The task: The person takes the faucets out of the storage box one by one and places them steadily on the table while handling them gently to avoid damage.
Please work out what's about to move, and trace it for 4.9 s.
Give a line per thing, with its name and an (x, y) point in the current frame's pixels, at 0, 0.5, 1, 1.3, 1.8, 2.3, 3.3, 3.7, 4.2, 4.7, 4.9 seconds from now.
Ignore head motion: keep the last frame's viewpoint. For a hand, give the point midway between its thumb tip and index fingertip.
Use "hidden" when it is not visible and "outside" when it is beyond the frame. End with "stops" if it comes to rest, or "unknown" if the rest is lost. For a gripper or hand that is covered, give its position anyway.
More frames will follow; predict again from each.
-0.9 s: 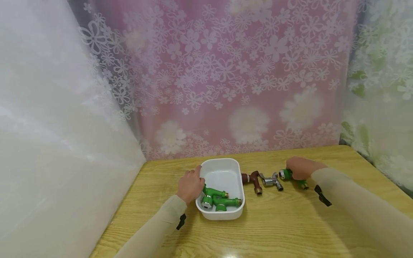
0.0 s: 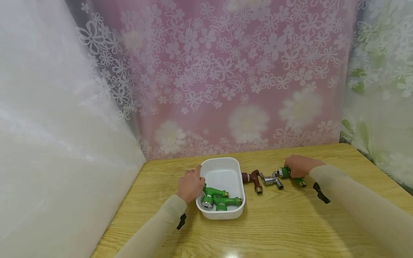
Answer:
right hand: (293, 173) (290, 170) (266, 172) (253, 174) (235, 180) (224, 187) (216, 196) (216, 197) (216, 196) (218, 193) (219, 190)

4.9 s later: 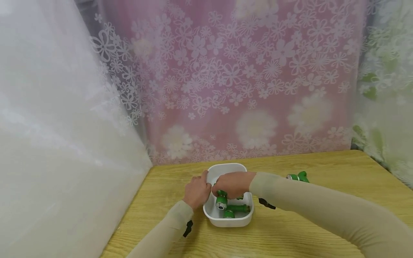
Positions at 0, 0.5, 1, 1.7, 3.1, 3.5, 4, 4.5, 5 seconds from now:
green faucet: (224, 196) (228, 188) (238, 176) (267, 168) (308, 167) (317, 170) (321, 174) stops
right hand: (227, 197) (231, 190) (241, 182) (267, 172) (306, 169) (315, 171) (319, 175) stops

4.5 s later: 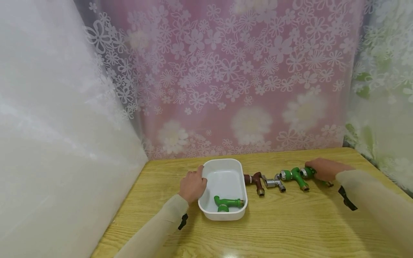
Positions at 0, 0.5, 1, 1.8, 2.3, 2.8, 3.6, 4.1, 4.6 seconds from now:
right hand: (313, 173) (313, 173) (314, 172) (289, 172) (265, 176) (247, 181) (228, 191) (225, 200) (226, 206)

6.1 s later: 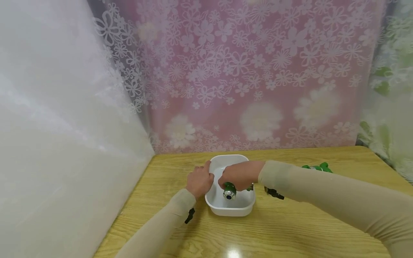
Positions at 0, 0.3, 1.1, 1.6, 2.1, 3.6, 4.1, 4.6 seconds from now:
green faucet: (234, 187) (241, 181) (274, 167) (299, 159) (315, 159) (344, 165) stops
right hand: (236, 189) (241, 184) (275, 168) (297, 160) (314, 160) (344, 164) unknown

